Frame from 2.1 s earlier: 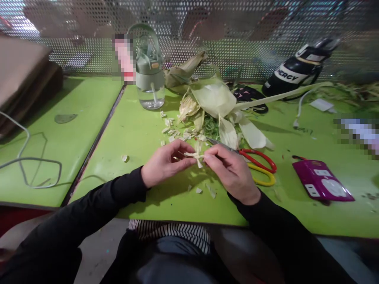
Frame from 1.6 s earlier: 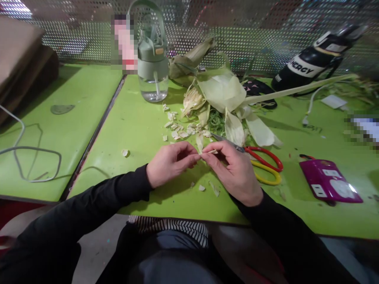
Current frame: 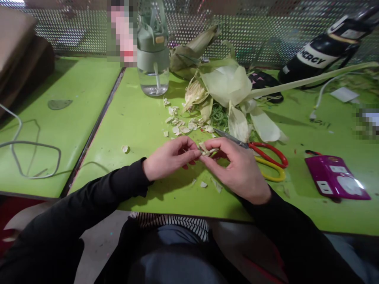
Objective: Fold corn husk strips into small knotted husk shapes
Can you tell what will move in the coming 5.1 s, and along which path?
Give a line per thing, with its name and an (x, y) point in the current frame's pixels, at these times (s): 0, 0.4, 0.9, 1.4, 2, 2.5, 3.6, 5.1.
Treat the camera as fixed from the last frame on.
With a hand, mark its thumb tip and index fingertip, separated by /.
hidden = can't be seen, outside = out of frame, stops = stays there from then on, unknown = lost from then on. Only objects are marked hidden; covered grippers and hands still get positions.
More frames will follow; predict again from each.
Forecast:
small knotted corn husk piece: (204, 151) (204, 159) (210, 165) (213, 162) (199, 151) (198, 157) (200, 157) (202, 157)
left hand: (202, 152)/(196, 154) (208, 160)/(193, 166) (216, 169)/(198, 173) (210, 165)/(199, 169) (206, 158)/(203, 154) (206, 161)/(201, 162) (199, 167)/(204, 158) (203, 162)/(199, 152)
right hand: (199, 154)/(203, 151) (196, 163)/(200, 156) (205, 167)/(207, 165) (209, 163)/(211, 161) (206, 151)/(203, 151) (203, 151)/(202, 154) (206, 164)/(214, 177) (205, 152)/(209, 160)

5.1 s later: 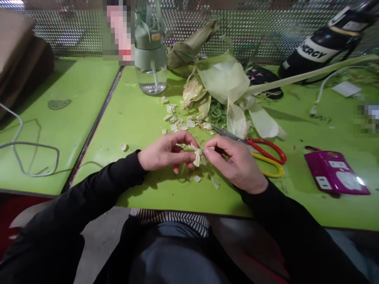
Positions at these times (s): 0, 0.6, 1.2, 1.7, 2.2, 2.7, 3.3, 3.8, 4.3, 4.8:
small knotted corn husk piece: (198, 153) (198, 146) (198, 141) (200, 155) (202, 165) (198, 146) (201, 156) (207, 170) (197, 145) (197, 156)
left hand: (199, 158)/(196, 149) (194, 151)/(198, 148) (197, 147)/(199, 142) (198, 158)/(197, 158) (200, 170)/(201, 172) (203, 153)/(194, 146) (204, 164)/(200, 159) (205, 177)/(204, 173) (202, 151)/(198, 145) (204, 163)/(202, 151)
right hand: (202, 148)/(205, 156) (200, 154)/(200, 161) (202, 153)/(204, 153) (206, 154)/(207, 162) (210, 155)/(213, 168) (201, 153)/(204, 143) (205, 153)/(211, 161) (210, 157)/(215, 169) (199, 150)/(201, 156) (202, 155)/(208, 165)

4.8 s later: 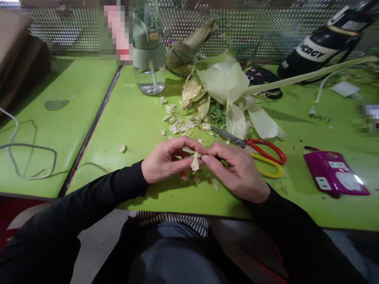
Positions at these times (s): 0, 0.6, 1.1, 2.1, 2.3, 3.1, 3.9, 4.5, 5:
small knotted corn husk piece: (196, 158) (195, 154) (194, 156) (198, 149) (199, 153) (200, 168) (197, 147) (199, 151) (204, 160)
left hand: (204, 165)/(202, 153) (197, 155)/(199, 148) (193, 160)/(204, 151) (197, 154)/(194, 142) (200, 159)/(198, 151) (209, 167)/(197, 171) (202, 153)/(194, 149) (203, 156)/(197, 151) (204, 165)/(204, 166)
right hand: (202, 156)/(207, 167) (194, 166)/(208, 161) (200, 158)/(203, 166) (202, 151)/(202, 150) (203, 148)/(202, 143) (197, 152)/(200, 156) (207, 147)/(205, 141) (202, 150)/(202, 143) (206, 155)/(215, 166)

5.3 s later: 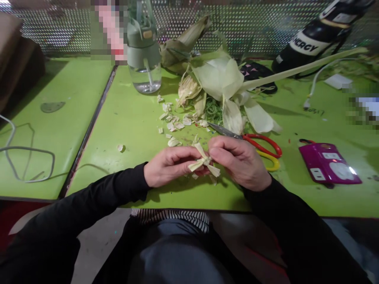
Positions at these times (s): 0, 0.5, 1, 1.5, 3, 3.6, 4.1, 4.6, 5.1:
small knotted corn husk piece: (205, 161) (200, 149) (196, 146) (197, 149) (201, 155) (199, 153) (206, 174) (193, 141) (192, 150)
left hand: (202, 164)/(207, 169) (203, 156)/(200, 155) (197, 152)/(195, 148) (193, 151)/(197, 148) (207, 155)/(196, 163) (200, 156)/(196, 165) (203, 173)/(199, 189) (196, 151)/(200, 145) (197, 154)/(202, 159)
right hand: (207, 148)/(218, 163) (205, 141)/(213, 143) (192, 156)/(202, 160) (199, 156)/(200, 165) (204, 156)/(202, 152) (202, 155)/(203, 156) (214, 179)/(213, 187) (196, 142)/(189, 133) (192, 142)/(187, 144)

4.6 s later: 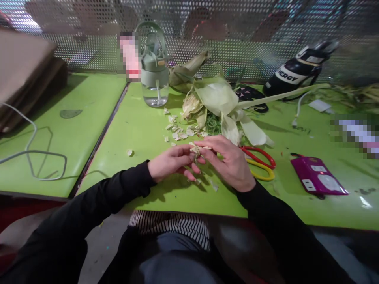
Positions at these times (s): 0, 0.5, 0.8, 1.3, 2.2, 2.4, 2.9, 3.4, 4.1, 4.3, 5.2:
small knotted corn husk piece: (196, 150) (195, 158) (191, 141) (209, 134) (211, 129) (212, 128) (209, 127) (203, 132) (190, 138) (190, 141) (196, 149)
loose corn husk strip: hidden (186, 176) (189, 161) hidden hidden hidden hidden hidden (194, 159) (195, 161) (189, 166)
left hand: (198, 158)/(202, 154) (199, 162)/(204, 166) (199, 144)/(197, 143) (214, 144)/(206, 131) (212, 133)/(208, 122) (219, 132)/(210, 115) (212, 127)/(206, 124) (208, 130)/(199, 128) (192, 141)/(186, 136) (193, 145)/(189, 140) (202, 146)/(192, 148)
right hand: (199, 151)/(192, 142) (196, 150)/(190, 152) (203, 141)/(196, 137) (215, 131)/(209, 137) (215, 130)/(213, 131) (214, 132)/(215, 135) (214, 133)/(215, 132) (204, 140)/(202, 141) (201, 151)/(200, 149) (196, 154)/(197, 152) (203, 151)/(202, 159)

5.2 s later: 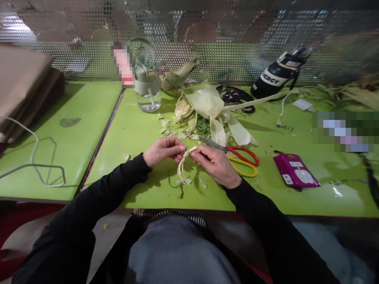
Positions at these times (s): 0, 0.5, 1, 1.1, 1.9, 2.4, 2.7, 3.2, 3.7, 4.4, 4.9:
small knotted corn husk piece: (185, 151) (186, 156) (187, 150) (187, 151) (170, 132) (176, 138) (174, 150) (170, 138) hidden hidden hidden
loose corn husk strip: (182, 166) (189, 180) (179, 178) (185, 178) (220, 164) stops
yellowish corn husk bundle: (184, 109) (184, 109) (184, 109) (184, 109) (184, 109) (184, 109) (184, 109) (184, 109) (187, 107) (186, 93) (200, 103)
broad pale corn husk leaves: (207, 103) (207, 103) (207, 103) (207, 103) (207, 103) (207, 103) (207, 103) (207, 103) (207, 103) (231, 84) (231, 84)
left hand: (189, 149)/(183, 150) (190, 163)/(188, 158) (192, 156)/(188, 156) (192, 157)/(187, 155) (177, 136)/(165, 127) (180, 140)/(173, 134) (179, 143)/(174, 146) (163, 112)/(163, 114) (184, 113)/(183, 107) (176, 114)/(173, 109) (197, 130)/(192, 121)
right hand: (191, 153)/(192, 159) (190, 157)/(192, 163) (194, 157)/(197, 164) (193, 155)/(198, 162) (170, 178)/(174, 179) (183, 165)/(183, 165) (225, 141)/(227, 143) (224, 148)/(228, 148) (223, 146)/(223, 143) (205, 93)/(208, 90) (199, 119)/(194, 115)

